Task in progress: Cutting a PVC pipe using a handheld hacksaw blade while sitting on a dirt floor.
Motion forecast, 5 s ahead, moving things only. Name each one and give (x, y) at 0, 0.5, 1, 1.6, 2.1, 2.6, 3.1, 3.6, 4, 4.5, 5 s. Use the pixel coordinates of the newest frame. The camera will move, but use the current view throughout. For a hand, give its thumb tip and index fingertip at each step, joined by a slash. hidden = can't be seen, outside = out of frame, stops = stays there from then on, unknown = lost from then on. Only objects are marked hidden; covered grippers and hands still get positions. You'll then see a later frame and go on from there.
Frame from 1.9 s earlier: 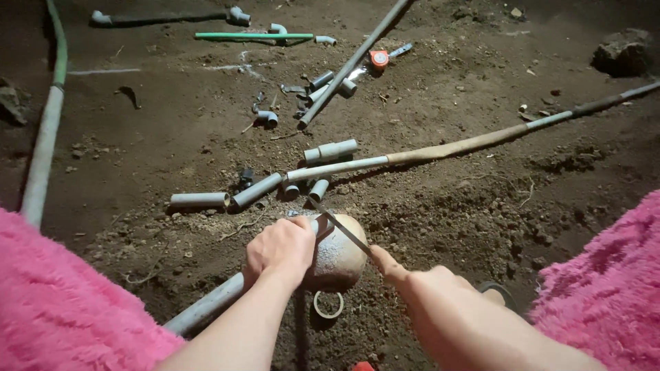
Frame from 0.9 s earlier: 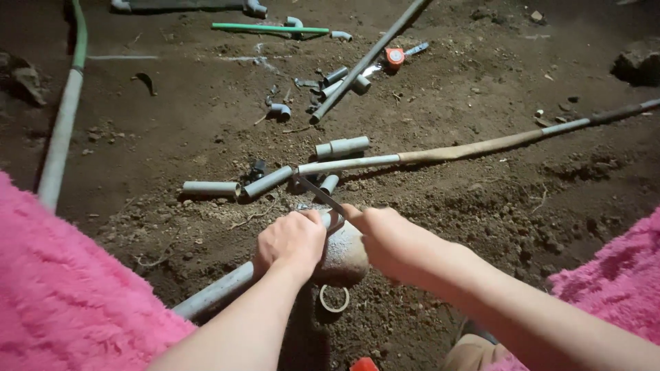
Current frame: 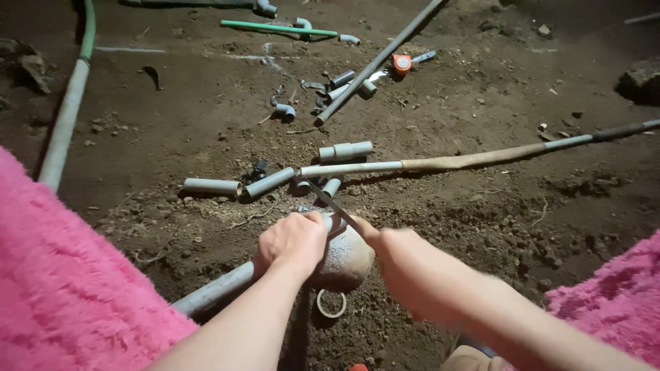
long grey PVC pipe: (233, 281) (237, 278) (236, 278) (233, 278) (226, 251) (211, 218) (230, 246) (234, 272) (230, 267) (232, 267) (237, 269)
hand saw with black handle: (342, 214) (340, 208) (360, 232) (357, 226) (369, 230) (385, 237) (377, 223) (365, 231) (367, 235) (357, 225) (346, 210)
left hand: (307, 212)/(305, 244) (310, 212)/(304, 243) (309, 213)/(304, 244) (306, 213)/(301, 244) (311, 219)/(301, 237) (318, 230)/(310, 235) (321, 201)/(309, 224) (307, 212)/(298, 242) (300, 207)/(290, 235) (305, 211)/(297, 237) (310, 210)/(300, 241)
right hand: (390, 268)/(342, 230) (379, 255)/(352, 239) (403, 281)/(372, 270) (396, 274)/(370, 245) (407, 269)/(385, 269) (423, 274)/(392, 279) (419, 273)/(387, 241) (406, 286)/(385, 275) (422, 294)/(382, 271) (403, 283)/(370, 264) (389, 255)/(348, 223)

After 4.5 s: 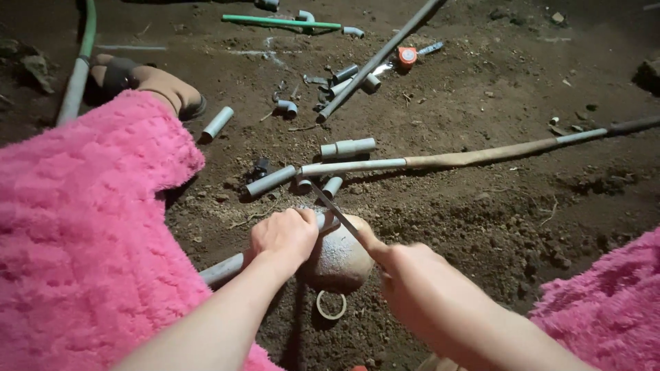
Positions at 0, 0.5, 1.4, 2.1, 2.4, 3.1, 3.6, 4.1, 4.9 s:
long grey PVC pipe: (229, 268) (234, 270) (233, 272) (234, 273) (235, 278) (233, 277) (235, 274) (238, 281) (240, 281)
hand saw with black handle: (350, 227) (339, 212) (359, 231) (347, 220) (345, 220) (342, 219) (357, 229) (367, 252) (352, 225)
right hand: (396, 286)/(364, 266) (382, 257)/(342, 224) (403, 284)/(371, 263) (388, 270)/(353, 240) (380, 266)/(344, 230) (373, 265)/(349, 249) (399, 292)/(378, 242) (416, 314)/(378, 265) (394, 282)/(357, 223)

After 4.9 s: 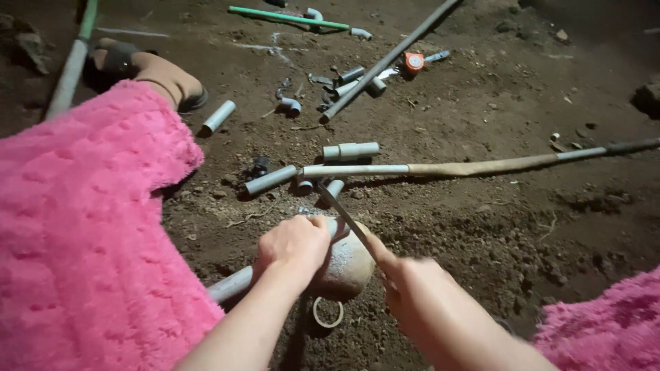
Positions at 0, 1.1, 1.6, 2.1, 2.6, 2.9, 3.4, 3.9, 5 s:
hand saw with black handle: (359, 233) (340, 206) (344, 211) (363, 241) (361, 237) (347, 216) (374, 259) (364, 231) (368, 238)
right hand: (400, 294)/(364, 230) (380, 263)/(354, 219) (385, 268)/(360, 217) (421, 321)/(389, 248) (408, 321)/(372, 238) (385, 271)/(357, 219) (419, 338)/(390, 265) (416, 285)/(377, 262) (419, 308)/(379, 244)

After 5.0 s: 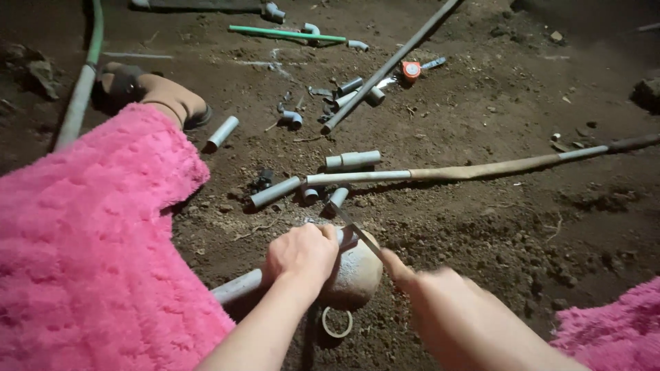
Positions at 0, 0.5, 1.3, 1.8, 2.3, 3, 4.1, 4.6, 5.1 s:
hand saw with black handle: (371, 245) (355, 223) (385, 201) (392, 193) (391, 165) (372, 237) (376, 264) (362, 237) (365, 251)
left hand: (323, 225)/(310, 252) (329, 231)/(315, 260) (319, 228)/(309, 255) (321, 231)/(310, 257) (320, 229)/(310, 262) stops
right hand: (425, 314)/(383, 250) (384, 276)/(362, 238) (400, 258)/(407, 271) (413, 275)/(412, 273) (400, 254)/(399, 261) (397, 294)/(408, 293) (421, 336)/(419, 327) (383, 277)/(389, 287) (394, 297)/(399, 305)

